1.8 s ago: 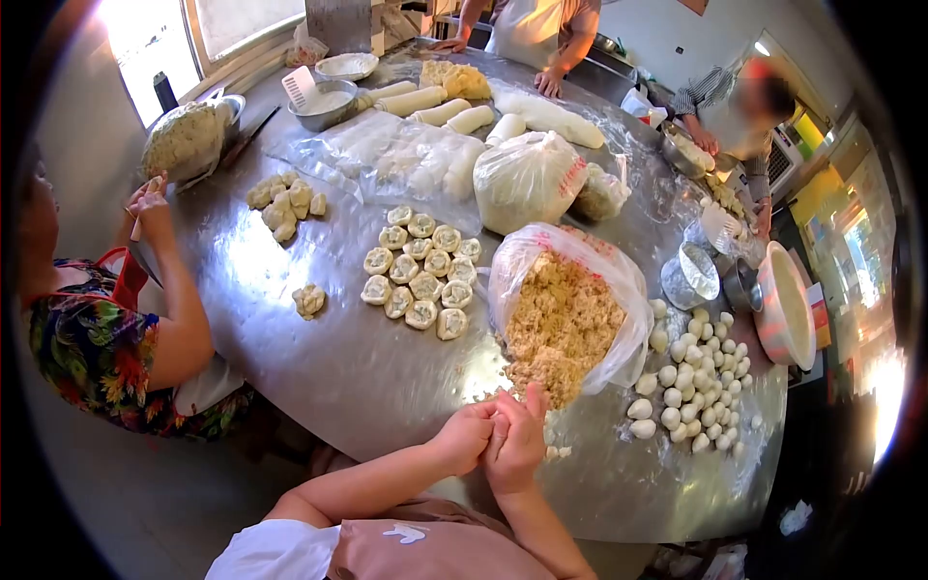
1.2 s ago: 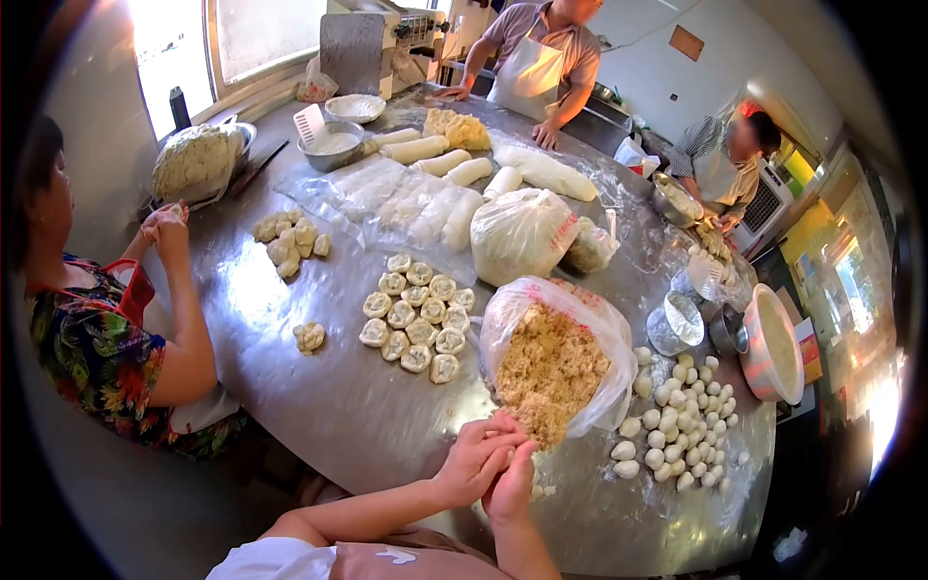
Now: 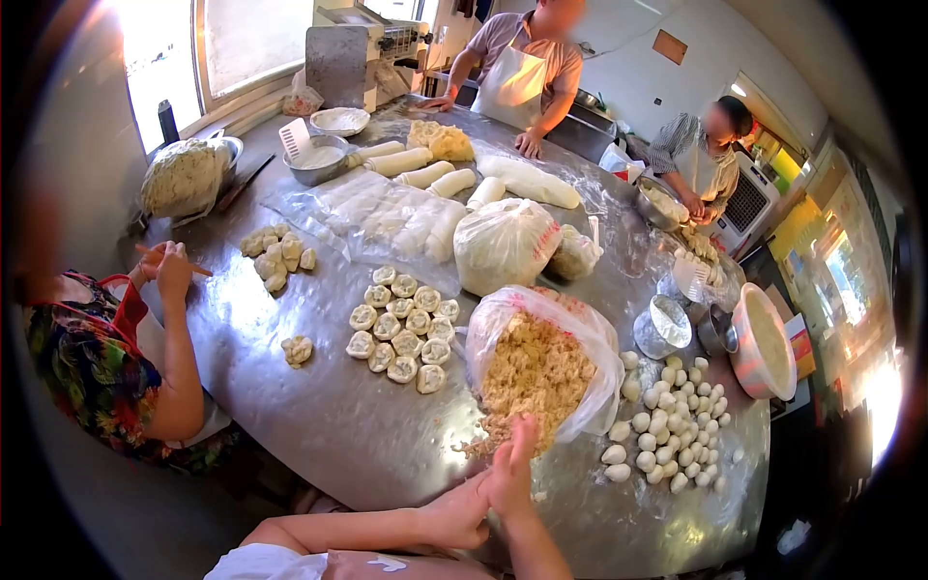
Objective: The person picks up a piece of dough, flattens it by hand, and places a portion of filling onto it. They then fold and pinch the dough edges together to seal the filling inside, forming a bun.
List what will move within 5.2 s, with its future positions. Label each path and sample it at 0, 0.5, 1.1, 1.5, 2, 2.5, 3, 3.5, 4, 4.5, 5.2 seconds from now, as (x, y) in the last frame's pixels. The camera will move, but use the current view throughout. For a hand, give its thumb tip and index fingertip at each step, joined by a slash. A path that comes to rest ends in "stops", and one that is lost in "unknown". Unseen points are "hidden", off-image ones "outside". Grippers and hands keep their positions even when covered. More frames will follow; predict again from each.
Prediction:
filled dough piece: hidden hidden (476, 505) (467, 501) (478, 483) (469, 487) (624, 459) hidden hidden hidden hidden
filled dough piece: hidden hidden hidden hidden (422, 398) (422, 398) (422, 398) (428, 406) (418, 429) (439, 454) (468, 455)
pinch of golden filling: hidden hidden hidden hidden hidden hidden hidden hidden (496, 459) (504, 450) (471, 452)
left hand: (503, 522)/(517, 482) (478, 488)/(476, 480) (496, 482)/(492, 504) (476, 455)/(467, 491) (485, 468)/(495, 465) (463, 438)/(456, 477) (417, 418)/(406, 399) (436, 414)/(417, 398) (414, 425)/(430, 416) (442, 442)/(455, 444) (476, 457)/(482, 445)
right hand: (497, 445)/(514, 419) (467, 478)/(473, 470) (583, 497)/(587, 495) (564, 501)/(566, 495) (526, 496)/(530, 489) (496, 499)/(507, 479) (642, 473)/(618, 454) (479, 474)/(504, 450) (490, 466)/(507, 447) (503, 458)/(513, 444) (484, 468)/(489, 456)

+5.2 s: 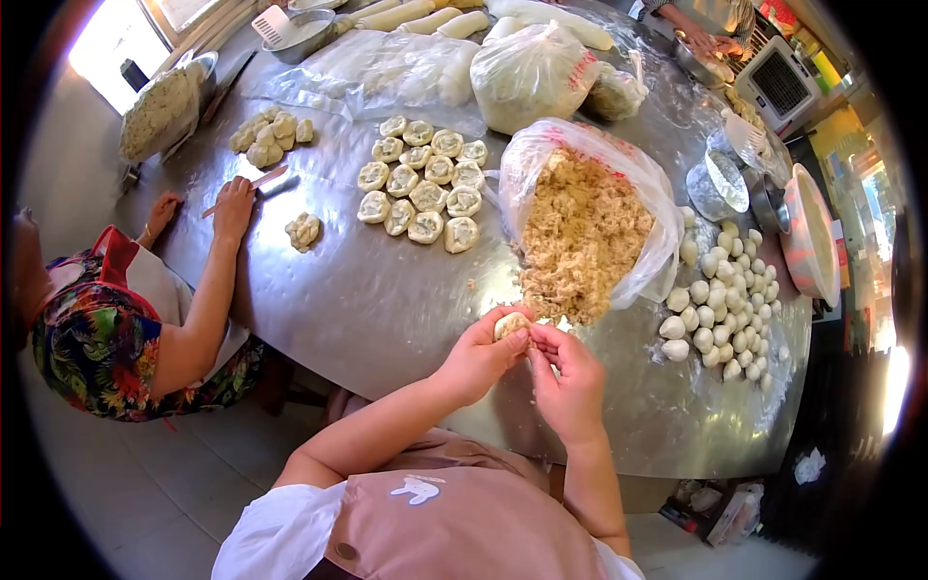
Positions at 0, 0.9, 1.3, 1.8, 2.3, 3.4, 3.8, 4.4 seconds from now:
filled dough piece: (512, 329) (524, 359) (527, 365) (553, 316) (523, 334) (539, 331) (546, 330) (510, 340)
left hand: (521, 330)/(528, 314) (527, 351)/(544, 351) (542, 350)/(563, 342) (540, 312)/(562, 295) (539, 335)/(552, 316) (543, 339)/(564, 325) (524, 309)/(537, 335) (525, 323)/(543, 303)
right hand: (533, 346)/(538, 330) (492, 383)/(530, 328) (549, 346)/(540, 328) (596, 316)/(579, 280) (538, 331)/(537, 309) (576, 307)/(584, 274) (585, 346)/(581, 272) (542, 359)/(514, 323)

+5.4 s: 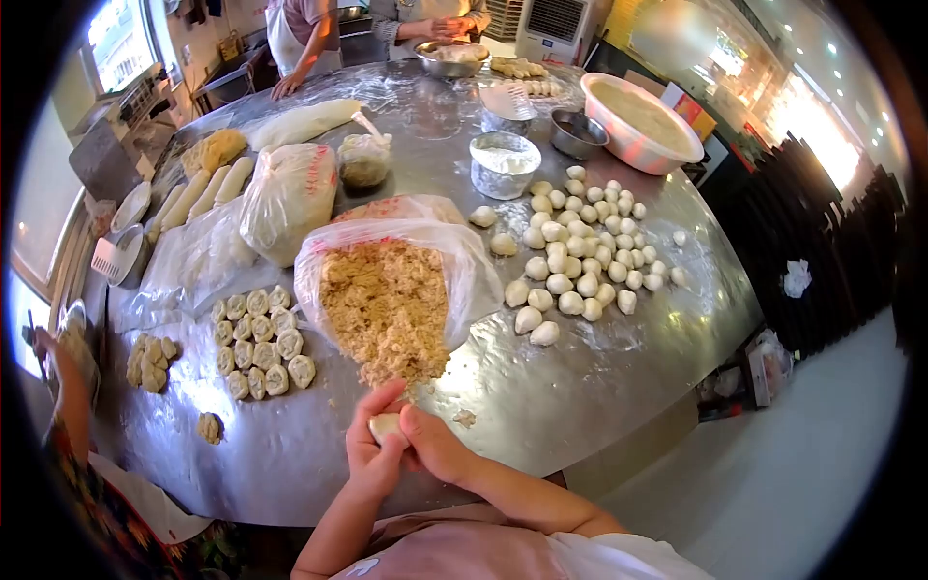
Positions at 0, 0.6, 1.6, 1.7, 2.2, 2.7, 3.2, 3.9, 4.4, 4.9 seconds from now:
filled dough piece: (386, 428) (633, 263) hidden hidden hidden hidden hidden hidden hidden hidden
filled dough piece: (238, 384) (238, 384) (238, 384) (238, 385) (236, 403) (352, 419) (363, 410) (372, 426) (371, 412) hidden
pinch of golden filling: hidden hidden hidden (377, 398) (394, 398) (399, 390) (357, 407) hidden hidden hidden
left hand: (378, 412)/(401, 410) (328, 429)/(341, 417) (257, 404)/(232, 407) (244, 387)/(221, 393) (241, 394)/(230, 395) (334, 406)/(349, 398) (358, 406)/(364, 388) (385, 423)/(396, 406) (382, 415)/(387, 390) (364, 434)/(360, 385)
right hand: (406, 408)/(385, 432) (653, 254)/(635, 252) (387, 409)/(385, 377) (385, 412)/(381, 388) (402, 403)/(400, 385) (402, 396)/(398, 382) (393, 410)/(387, 387) (351, 446)/(355, 414) (364, 403)/(362, 391) (361, 402)/(357, 391)

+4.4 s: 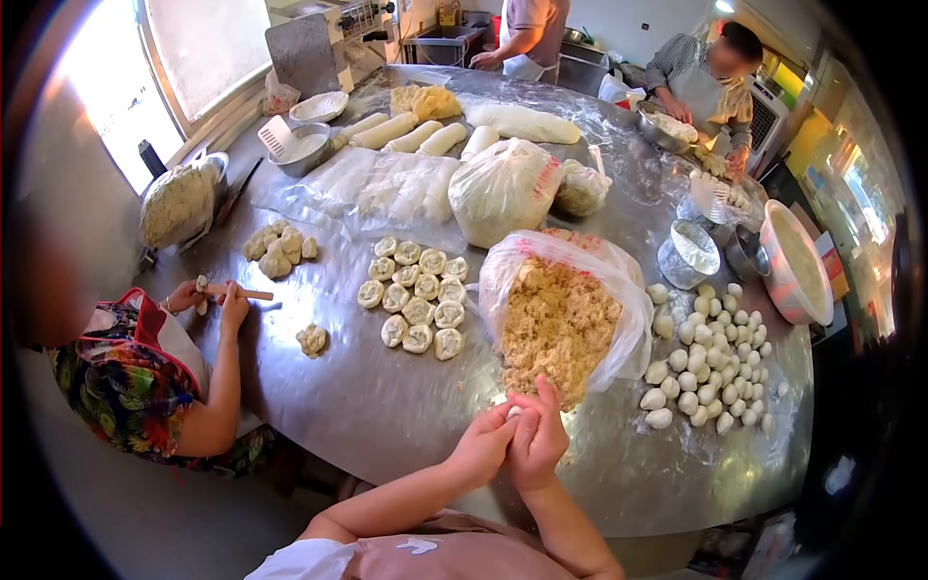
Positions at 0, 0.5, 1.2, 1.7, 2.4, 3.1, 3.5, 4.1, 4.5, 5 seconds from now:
filled dough piece: (515, 415) hidden hidden hidden (517, 446) (491, 451) (502, 426) (516, 435) (599, 438) (741, 437)
left hand: (521, 422)/(535, 402) (527, 435)/(537, 391) (537, 505)/(546, 432) (520, 501)/(545, 452) (517, 457)/(519, 446) (492, 399)/(495, 436) (464, 380)/(516, 401) (520, 406)/(543, 422) (483, 392)/(499, 386) (388, 337)/(364, 328)
right hand: (529, 406)/(528, 395) (537, 406)/(520, 392) (516, 409)/(546, 370) (513, 425)/(538, 385) (509, 450)/(518, 437) (546, 463)/(553, 449) (500, 440)/(519, 414) (546, 429)/(506, 437) (628, 431)/(598, 431) (744, 446)/(735, 441)

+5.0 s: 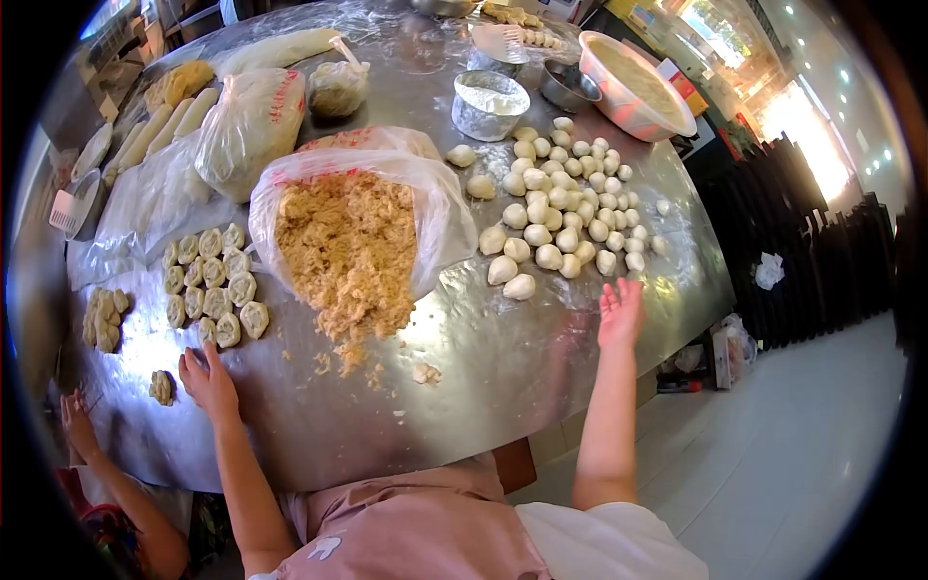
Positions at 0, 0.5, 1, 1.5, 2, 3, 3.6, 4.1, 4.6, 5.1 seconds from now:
filled dough piece: (207, 331) (202, 354) (267, 419) (302, 415) (345, 384) (307, 380) (323, 401) (334, 377) hidden hidden
pinch of golden filling: hidden hidden hidden (351, 359) (343, 366) (310, 375) hidden hidden hidden hidden
left hand: (206, 346)/(188, 349) (210, 347)/(188, 354) (256, 408)/(265, 392) (299, 400)/(307, 386) (316, 362)/(343, 347) (299, 369)/(314, 347) (326, 383)/(338, 350) (329, 383)/(329, 343) (301, 411)/(314, 345) (392, 453)/(339, 356)
right hand: (642, 282)/(628, 279) (390, 372)/(392, 346) (334, 374)/(329, 349) (363, 369)/(352, 348) (343, 379)/(341, 360) (321, 411)/(323, 338) (318, 386)/(315, 368) (345, 345)/(329, 335) (325, 374)/(315, 370) (312, 396)/(328, 323)

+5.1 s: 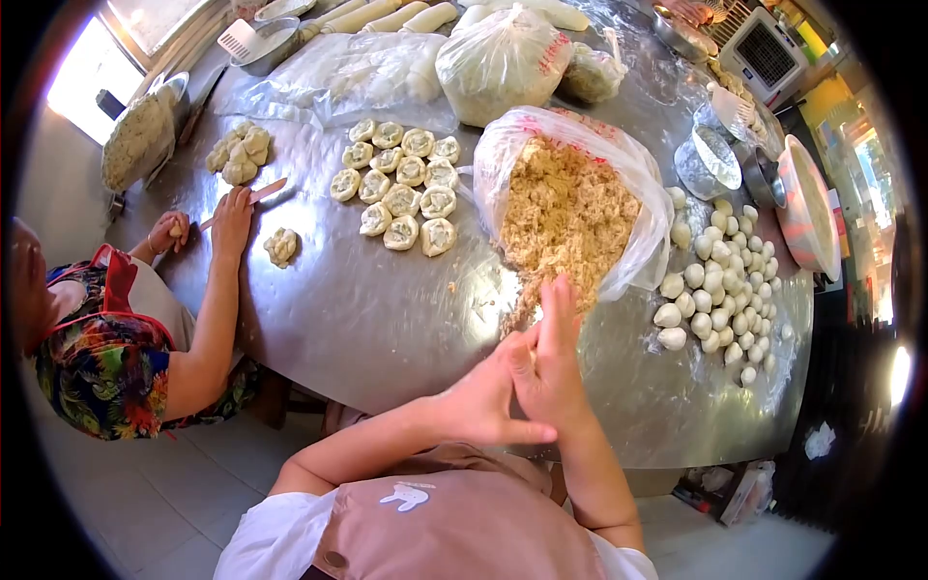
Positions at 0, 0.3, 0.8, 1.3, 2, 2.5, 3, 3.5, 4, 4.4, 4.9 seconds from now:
filled dough piece: hidden hidden (529, 377) (520, 424) (497, 366) (508, 357) hidden hidden hidden hidden hidden
filled dough piece: (376, 219) (376, 219) (376, 219) (376, 219) (376, 219) (376, 219) (376, 219) (376, 224) (388, 283) (508, 326) (514, 319)
pinch of golden filling: hidden hidden hidden hidden hidden hidden hidden hidden (574, 299) (567, 311) (517, 314)
left hand: (550, 433)/(544, 321) (523, 438)/(552, 382) (524, 378)/(526, 357) (539, 437)/(511, 434) (472, 297)/(486, 352) (520, 349)/(543, 354) (405, 264)/(381, 246) (391, 225)/(365, 220) (387, 275)/(396, 257) (508, 310)/(521, 308) (525, 316)/(530, 295)
right hand: (506, 346)/(551, 287) (509, 339)/(543, 283) (500, 368)/(516, 329) (570, 370)/(574, 373) (529, 396)/(551, 361) (528, 372)/(513, 347) (703, 300)/(673, 276) (603, 333)/(615, 316) (569, 303)/(580, 288) (569, 313)/(567, 295) (523, 335)/(528, 314)

